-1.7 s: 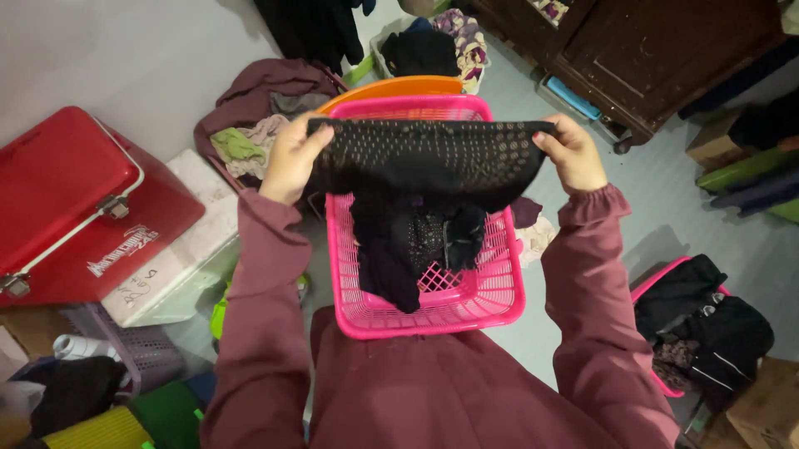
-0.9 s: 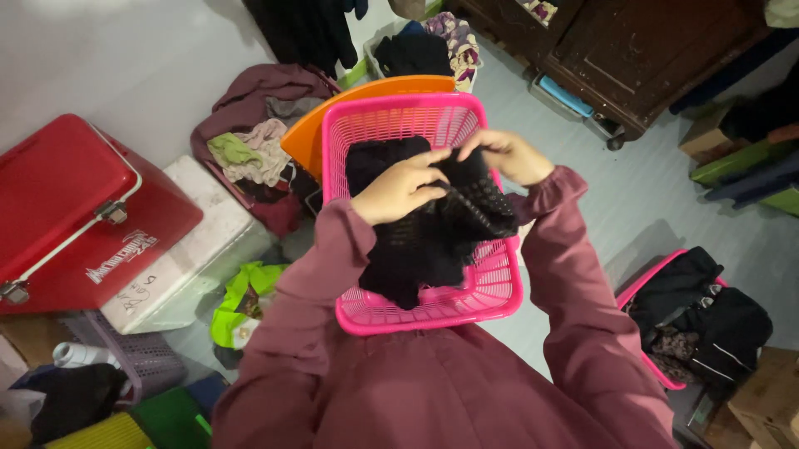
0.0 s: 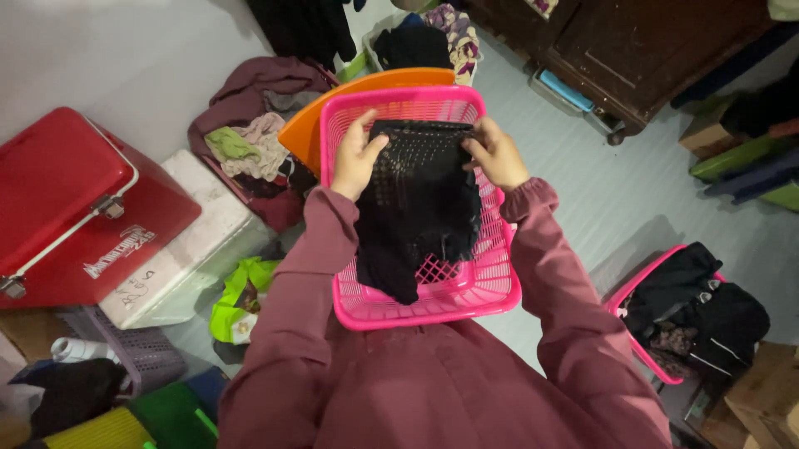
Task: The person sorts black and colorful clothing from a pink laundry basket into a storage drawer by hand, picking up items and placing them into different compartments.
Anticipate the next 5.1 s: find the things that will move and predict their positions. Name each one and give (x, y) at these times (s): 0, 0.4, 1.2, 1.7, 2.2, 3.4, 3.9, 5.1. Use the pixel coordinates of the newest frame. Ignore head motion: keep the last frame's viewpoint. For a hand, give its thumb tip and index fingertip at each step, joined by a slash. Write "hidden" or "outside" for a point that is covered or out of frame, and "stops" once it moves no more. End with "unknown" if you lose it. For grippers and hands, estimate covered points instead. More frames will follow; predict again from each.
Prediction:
pink laundry basket: (418, 210) (418, 210) (418, 210) (418, 210) (418, 210) (400, 212) (274, 253) (262, 238)
black dotted underwear: (422, 175) (423, 206) (423, 221) (411, 211) (409, 212) (511, 198) (521, 190) hidden
left hand: (387, 135)/(379, 106) (385, 240)/(405, 229) (407, 210)/(396, 192) (410, 216)/(396, 207) (407, 212)/(405, 199) (326, 231)/(320, 215) (240, 339)/(225, 322) (232, 334)/(217, 313)
right hand: (466, 142)/(469, 132) (465, 243)/(451, 230) (446, 212)/(464, 209) (424, 215)/(439, 208) (425, 213)/(423, 217) (524, 194)/(523, 184) (531, 190)/(530, 182) (417, 291)/(406, 284)

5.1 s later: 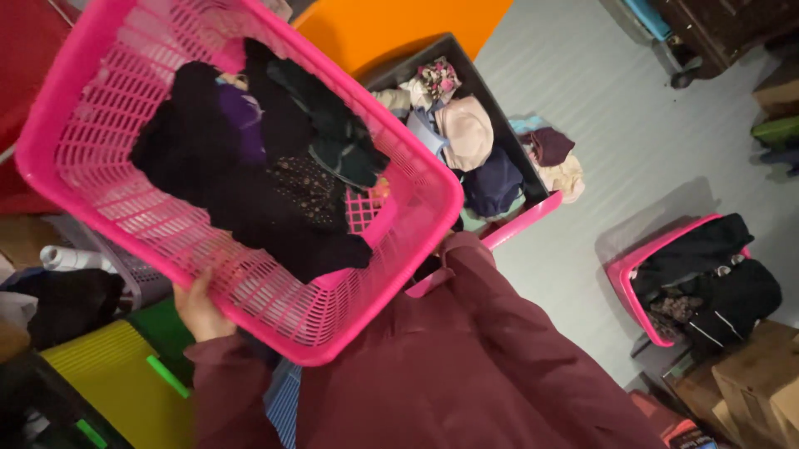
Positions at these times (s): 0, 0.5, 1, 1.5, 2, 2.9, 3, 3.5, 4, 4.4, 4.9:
pink laundry basket: (243, 168) (339, 140) (418, 131) stops
purple underwear: (242, 122) (242, 122) (242, 122) (242, 122) (427, 79) (419, 111) (417, 120) (417, 196) (417, 215) (414, 204) (518, 142)
left hand: (208, 273)/(192, 247) (254, 204)/(240, 177) (326, 140)/(326, 120) (324, 118)/(298, 92) (391, 141)/(389, 121) (417, 97)/(418, 82) (420, 104)/(418, 81) (411, 151)/(409, 158) (416, 200)/(406, 196) (418, 184)/(418, 182) (337, 134)/(325, 123)
right hand: (417, 236)/(407, 227) (514, 153)/(497, 141) (519, 174)/(524, 163) (485, 140)/(493, 123) (430, 108)/(440, 102) (452, 125)/(457, 130) (449, 129)/(455, 133) (444, 174)/(446, 172) (432, 191)/(428, 189) (429, 192)/(432, 172) (530, 156)/(536, 147)

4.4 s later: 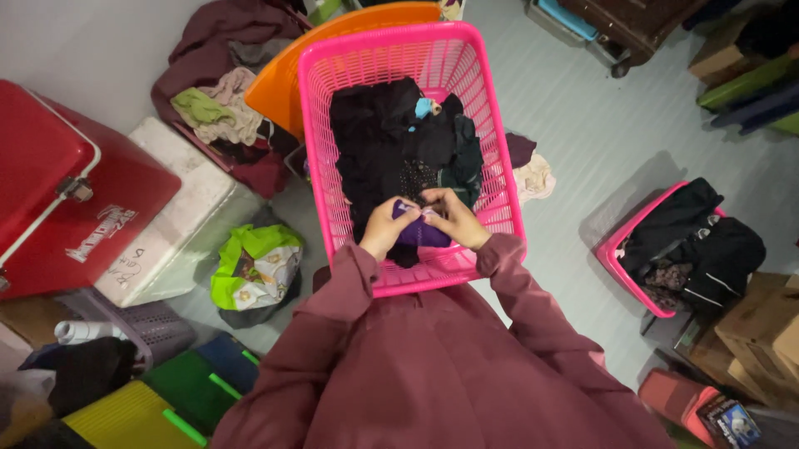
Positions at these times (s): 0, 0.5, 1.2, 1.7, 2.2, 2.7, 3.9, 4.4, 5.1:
pink laundry basket: (407, 162) (408, 161) (290, 182) (266, 197) (347, 160) (405, 158) stops
purple underwear: (421, 227) (498, 164) (485, 185) (434, 278) hidden hidden hidden hidden hidden
black dotted underwear: (415, 180) (415, 180) (415, 180) (415, 180) (415, 180) (415, 180) (391, 184) (398, 181) (402, 108)
small plain black garment: hidden hidden hidden hidden hidden hidden (444, 88) (460, 198) (423, 235)
left hand: (417, 210)/(416, 209) (335, 179)/(322, 170) (224, 252)/(214, 241) (198, 292)/(178, 274) (265, 204)/(256, 194) (333, 173)/(331, 169) (358, 169)/(362, 164) (396, 197)/(388, 194) (410, 71)/(390, 53)
right hand: (428, 216)/(428, 198) (510, 170)/(513, 162) (499, 188)/(497, 182) (428, 254)/(423, 251) (504, 141)/(498, 136) (425, 190)/(430, 174) (476, 93)/(487, 77) (474, 179)/(474, 167) (454, 61)/(450, 54)

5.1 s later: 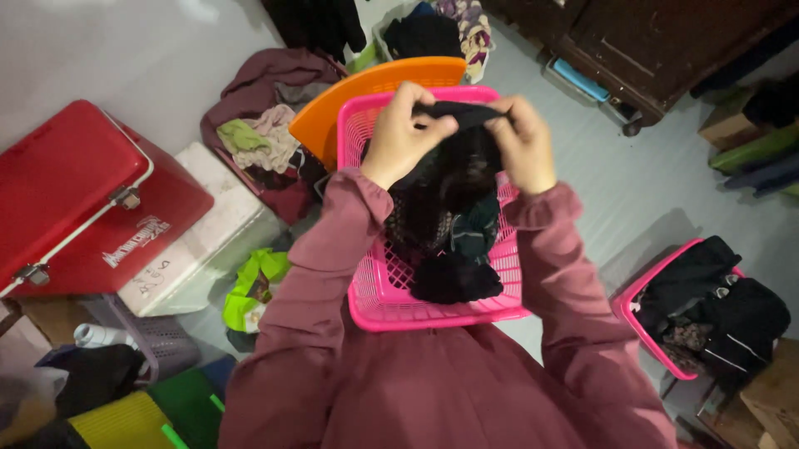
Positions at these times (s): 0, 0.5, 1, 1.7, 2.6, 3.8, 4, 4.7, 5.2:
black dotted underwear: (449, 162) (466, 129) (454, 108) (459, 94) (429, 241) (447, 163) (446, 115) (452, 183) (453, 196)
left hand: (448, 126)/(431, 109) (375, 37)/(353, 21) outside (323, 38)/(309, 5) (382, 215)/(385, 215) (338, 119)/(338, 119) (341, 153)/(332, 155) (410, 192)/(412, 188) (428, 124)/(426, 119)
right hand: (490, 119)/(486, 113) (546, 74)/(560, 44) (581, 96)/(577, 92) (672, 31)/(675, 6) (456, 244)/(464, 243) (555, 101)/(555, 105) (545, 137)/(544, 139) (489, 182)/(484, 174) (474, 211)/(478, 185)

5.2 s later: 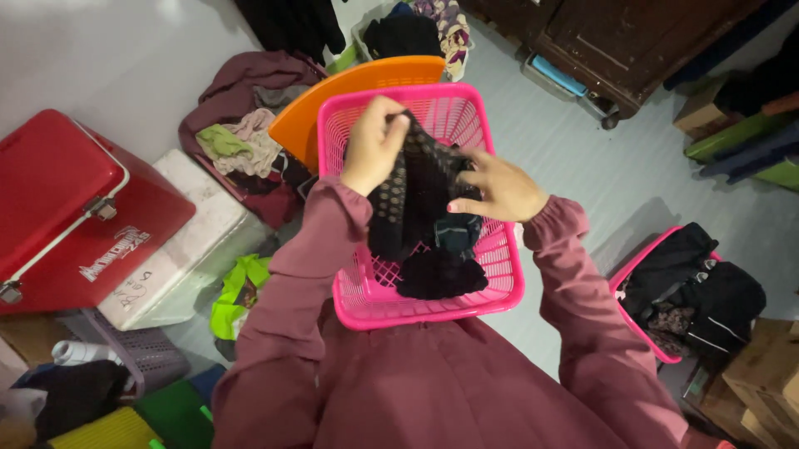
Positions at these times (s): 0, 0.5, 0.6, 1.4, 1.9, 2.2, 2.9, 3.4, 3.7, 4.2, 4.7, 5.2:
pink laundry basket: (417, 207) (417, 207) (417, 207) (417, 207) (417, 207) (417, 207) (417, 207) (417, 207) (409, 203) (362, 197) (311, 200) (328, 200)
black dotted underwear: (415, 181) (437, 168) (434, 176) (421, 196) (420, 186) (416, 185) (423, 152) (471, 189) (498, 195) (513, 177) (492, 254) (445, 291)
left hand: (404, 121)/(401, 116) (413, 186)/(414, 162) (408, 188)/(413, 164) (391, 224)/(390, 212) (400, 180)/(386, 169) (412, 203)/(423, 176) (425, 163)/(400, 146) (400, 203)/(382, 177) (340, 215)/(332, 207) (285, 238)/(278, 228) (235, 250)/(229, 244) (245, 228)/(243, 224)
right hand: (454, 205)/(456, 178) (484, 158)/(484, 127) (491, 161)/(487, 126) (456, 219)/(451, 211) (446, 176)/(457, 163) (441, 180)/(443, 169) (421, 181)/(435, 167) (473, 196)/(473, 186) (507, 192)/(507, 184) (530, 175)/(516, 164) (507, 250)/(501, 241) (462, 298)/(475, 288)

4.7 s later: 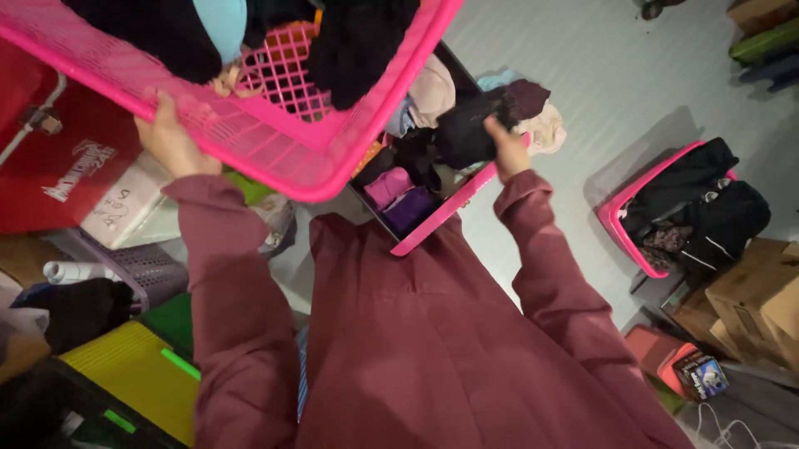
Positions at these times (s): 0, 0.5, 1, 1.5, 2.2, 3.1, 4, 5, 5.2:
pink laundry basket: (256, 44) (278, 44) (271, 53) (269, 46) (249, 5) (344, 42) (392, 119) (390, 111) (390, 111)
black dotted underwear: (474, 127) (424, 174) (384, 178) (390, 179) (392, 175) hidden hidden hidden hidden
large black garment: (150, 27) (150, 27) (150, 27) (150, 27) (150, 27) (150, 27) (150, 27) (354, 134) (368, 156)
light blue bra: (222, 22) (222, 22) (222, 22) (222, 22) (222, 22) (222, 22) (222, 22) (368, 64) (370, 74)
left hand: (160, 94)/(154, 87) (171, 68)/(170, 65) (153, 76)/(155, 70) (150, 86)/(149, 77) (167, 77)/(164, 69) (235, 81)/(229, 65) (299, 114)/(274, 94) (354, 175)/(362, 168) (365, 226)/(379, 199)
right hand: (492, 122)/(487, 113) (441, 182)/(457, 172) (402, 175)/(389, 164) (398, 170)/(395, 163) (378, 199)/(381, 174) (476, 47)/(489, 17) (432, 92)/(436, 66) (414, 68)/(417, 56) (404, 70)/(420, 41)

